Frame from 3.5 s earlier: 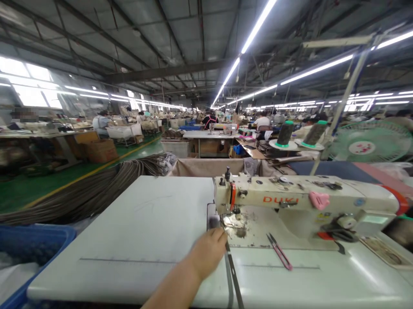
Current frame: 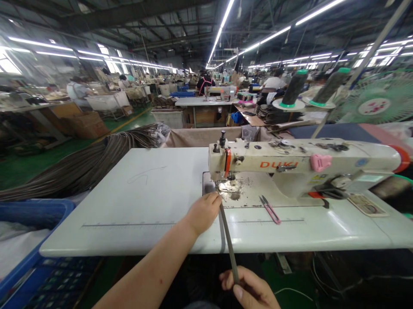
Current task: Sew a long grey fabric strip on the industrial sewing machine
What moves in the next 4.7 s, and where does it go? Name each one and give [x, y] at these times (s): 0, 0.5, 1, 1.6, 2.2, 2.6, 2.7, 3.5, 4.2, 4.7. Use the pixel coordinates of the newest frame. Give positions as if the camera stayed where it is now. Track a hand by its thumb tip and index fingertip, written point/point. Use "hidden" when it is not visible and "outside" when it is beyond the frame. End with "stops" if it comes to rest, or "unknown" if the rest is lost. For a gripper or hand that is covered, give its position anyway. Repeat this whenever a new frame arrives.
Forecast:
right hand: [235, 285]/[227, 293] [232, 276]/[229, 294] [234, 282]/[230, 306] [233, 286]/outside [236, 290]/outside [232, 266]/[222, 265] [231, 266]/[223, 266] [235, 288]/outside unknown

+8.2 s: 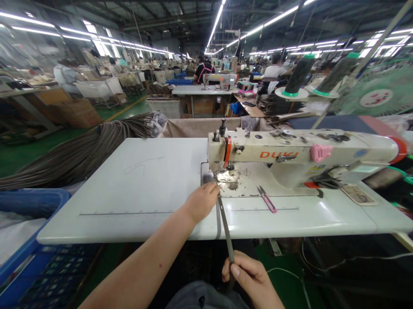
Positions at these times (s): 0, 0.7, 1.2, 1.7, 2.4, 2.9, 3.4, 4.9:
right hand: [230, 264]/[224, 279] [231, 268]/[225, 284] [227, 257]/[222, 255] [230, 262]/[224, 275] [230, 262]/[224, 277] [230, 264]/[225, 278] [226, 251]/[221, 254] unknown

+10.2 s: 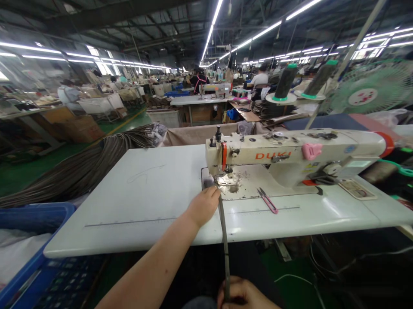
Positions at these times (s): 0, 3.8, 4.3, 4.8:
long grey fabric strip: [225, 243] [233, 239] [224, 241] [238, 247]

